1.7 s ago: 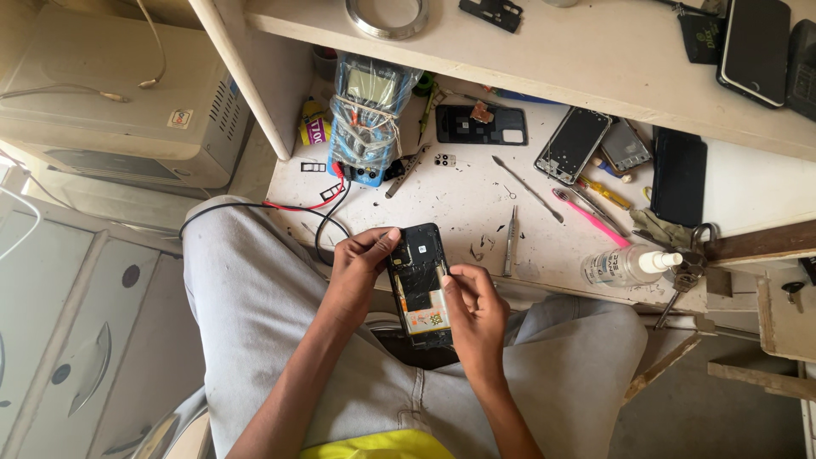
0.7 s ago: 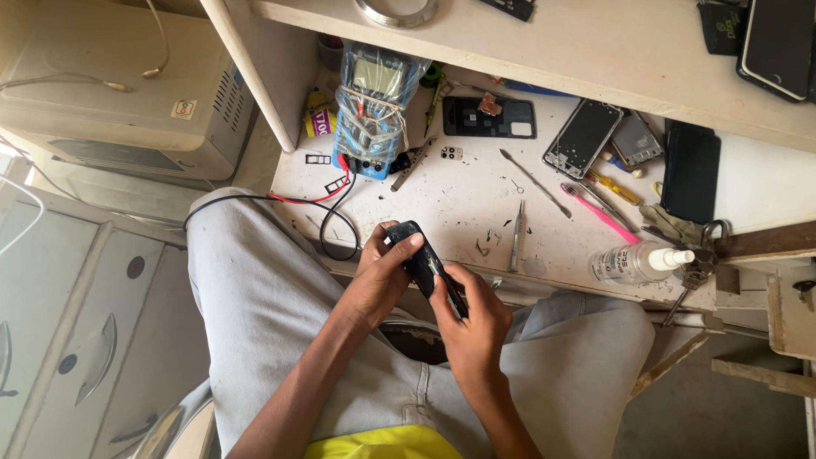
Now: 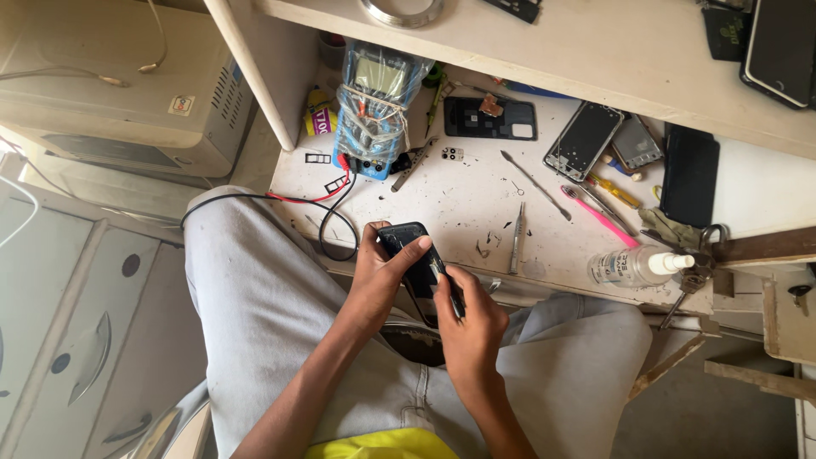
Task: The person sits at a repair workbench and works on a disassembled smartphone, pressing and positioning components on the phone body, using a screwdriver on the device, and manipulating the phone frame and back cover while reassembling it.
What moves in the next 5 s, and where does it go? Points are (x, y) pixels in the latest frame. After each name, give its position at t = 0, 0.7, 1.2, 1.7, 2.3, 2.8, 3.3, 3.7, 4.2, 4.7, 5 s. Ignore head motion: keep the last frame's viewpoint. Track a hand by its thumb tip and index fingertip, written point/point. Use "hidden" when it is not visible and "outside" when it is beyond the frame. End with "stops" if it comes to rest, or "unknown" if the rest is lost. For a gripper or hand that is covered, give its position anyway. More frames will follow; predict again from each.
black smartphone with exposed back: (420, 273) (419, 277) (420, 277) (420, 280) (405, 264) (405, 265) (421, 275) (419, 276) (410, 266) (400, 264) (395, 259)
left hand: (424, 242)/(398, 227) (431, 243)/(401, 234) (434, 244)/(400, 238) (427, 243)/(404, 235) (387, 223)/(387, 223) (400, 226)/(393, 226) (423, 236)/(407, 227) (428, 239)/(408, 229) (404, 221)/(395, 220) (393, 216)/(383, 227) (384, 213)/(379, 221)
right hand: (442, 279)/(452, 268) (442, 279)/(453, 266) (446, 280)/(450, 266) (444, 278)/(444, 273) (436, 291)/(431, 260) (438, 284)/(438, 273) (444, 277)/(443, 284) (444, 272)/(439, 279) (449, 287)/(432, 284) (444, 290)/(433, 279) (437, 298)/(429, 278)

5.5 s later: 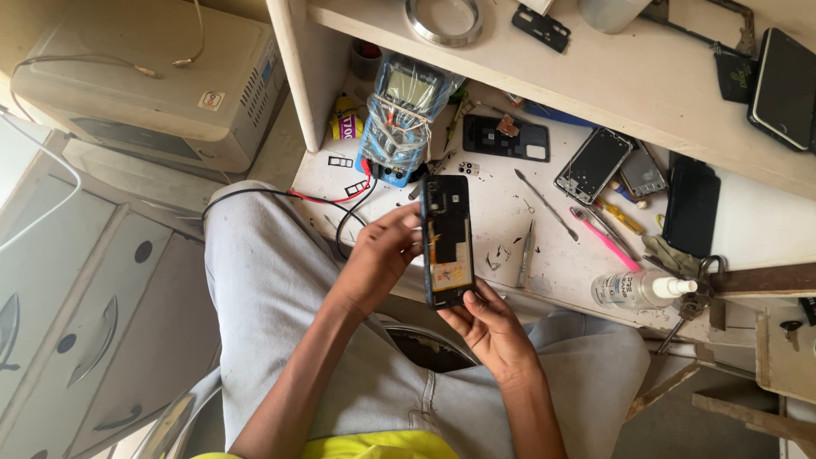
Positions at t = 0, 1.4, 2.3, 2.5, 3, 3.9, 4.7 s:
black smartphone with exposed back: (449, 241) (472, 254) (470, 264) (468, 264) (460, 259) (456, 254) (463, 260)
left hand: (412, 222)/(429, 207) (456, 285)/(453, 274) (458, 292)/(452, 279) (459, 289)/(455, 277) (453, 284)/(446, 265) (446, 280)/(438, 262) (449, 285)/(447, 258)
right hand: (470, 296)/(457, 272) (466, 273)/(477, 263) (473, 279)/(472, 277) (474, 278)/(470, 277) (473, 269)/(467, 267) (476, 265)/(472, 260) (491, 246)/(490, 248)

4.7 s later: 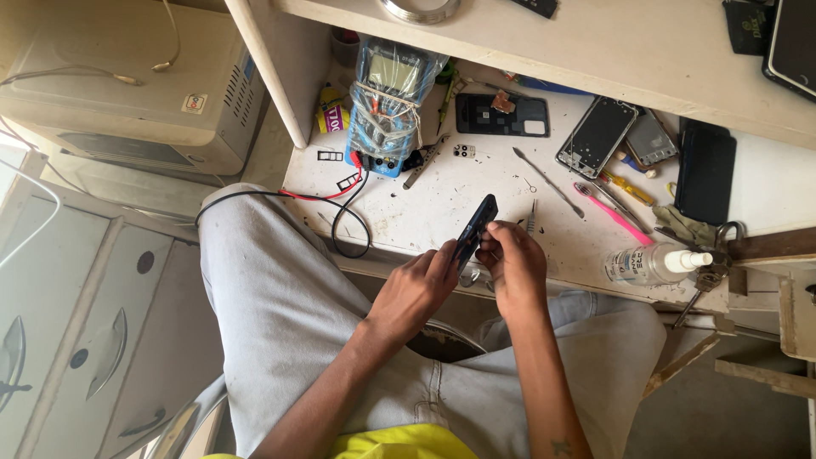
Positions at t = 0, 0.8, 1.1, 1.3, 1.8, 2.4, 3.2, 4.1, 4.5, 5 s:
right hand: (495, 227)/(494, 229) (472, 243)/(468, 244) (468, 242)/(467, 243) (473, 242)/(470, 242) (477, 239)/(475, 240) (479, 240)/(479, 239) (456, 246)/(469, 231) (469, 242)/(465, 242) (466, 239)/(460, 239) (464, 238)/(467, 234)

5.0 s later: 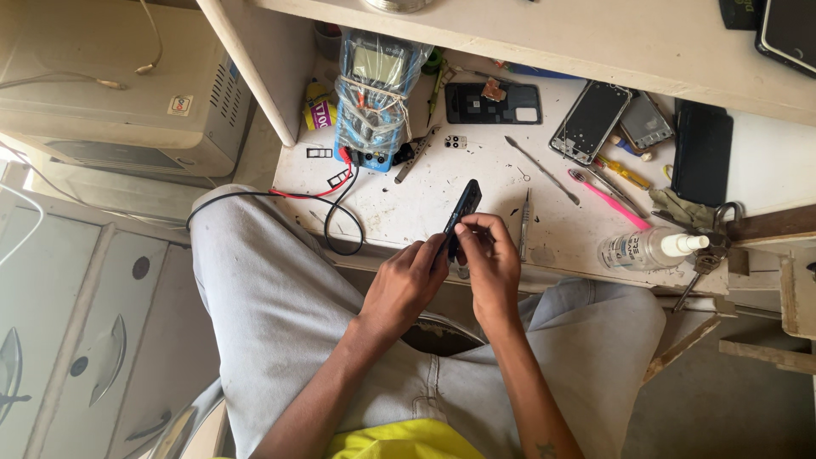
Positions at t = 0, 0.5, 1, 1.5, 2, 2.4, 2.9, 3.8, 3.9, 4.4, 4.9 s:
black smartphone with exposed back: (454, 232) (453, 233) (456, 232) (450, 232) (445, 235) (446, 238) (448, 243) stops
left hand: (444, 262)/(440, 236) (440, 253)/(438, 227) (430, 232)/(430, 221) (422, 223)/(428, 226) (423, 225)/(420, 229) (431, 231)/(426, 238) (437, 241)/(432, 244) (437, 241)/(437, 236) (443, 237)/(439, 235) (435, 234)/(431, 226) (437, 224)/(431, 220)
right hand: (460, 230)/(463, 226) (459, 229)/(457, 232) (478, 228)/(479, 214) (471, 229)/(472, 216) (463, 232)/(465, 219) (465, 232)/(465, 216) (458, 233)/(461, 219) (454, 235)/(463, 222) (457, 234)/(466, 221) (449, 240)/(460, 223) (448, 241)/(461, 221)

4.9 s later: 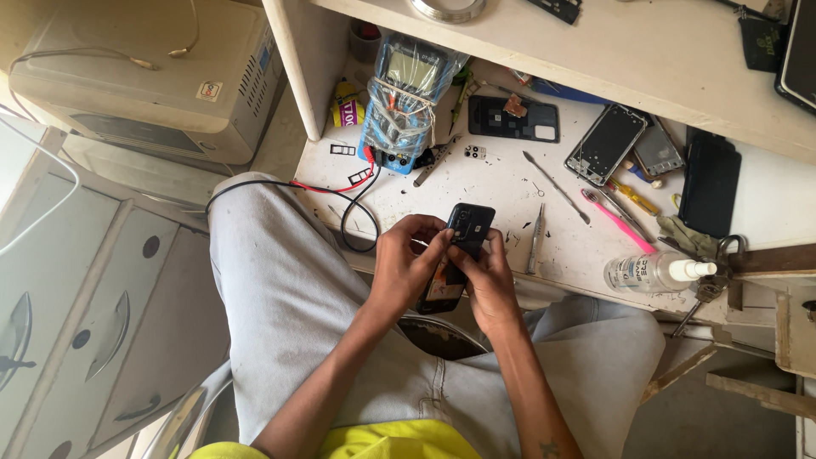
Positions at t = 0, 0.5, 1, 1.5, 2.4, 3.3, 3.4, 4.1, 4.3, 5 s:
black smartphone with exposed back: (455, 258) (451, 261) (460, 262) (470, 268) (470, 254) (467, 255) (467, 255) (462, 266) (463, 269) (468, 270)
left hand: (448, 233)/(443, 228) (443, 239)/(436, 232) (462, 253)/(464, 233) (470, 262)/(480, 235) (462, 272)/(467, 246) (463, 259)/(460, 244) (460, 258)/(458, 244) (447, 253)/(452, 246) stops
right hand: (456, 251)/(469, 232) (447, 255)/(461, 238) (470, 252)/(468, 238) (487, 249)/(466, 231) (496, 245)/(484, 220) (478, 247)/(484, 231) stops

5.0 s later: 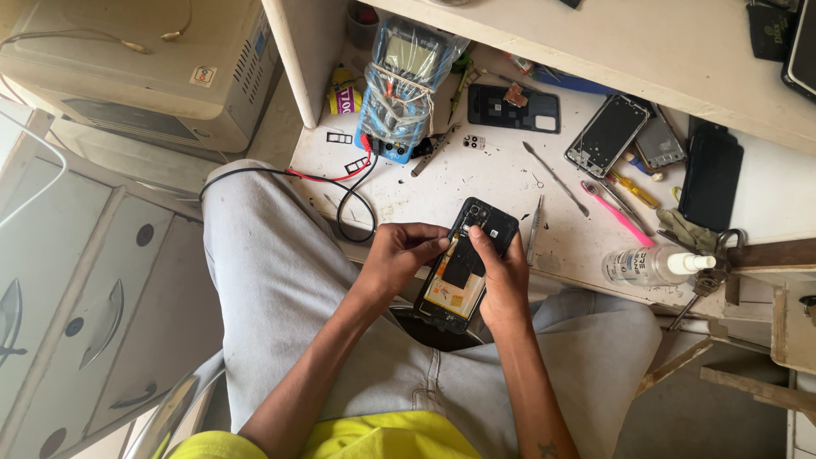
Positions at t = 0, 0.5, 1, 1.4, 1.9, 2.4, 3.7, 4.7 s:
black smartphone with exposed back: (465, 261) (457, 245) (476, 245) (481, 245) (485, 246) (484, 245) (471, 242) (463, 246)
left hand: (444, 244)/(450, 238) (439, 246)/(441, 235) (471, 267)/(465, 250) (471, 268)/(454, 252) (472, 269)/(458, 251) (463, 269)/(462, 230) (453, 259)/(450, 237) (458, 261)/(461, 242)
right hand: (476, 232)/(482, 223) (473, 233)/(485, 212) (496, 241)/(511, 207) (502, 241)/(515, 209) (505, 243)/(519, 213) (507, 242)/(524, 213) (490, 253)/(497, 243) (475, 257)/(478, 244)

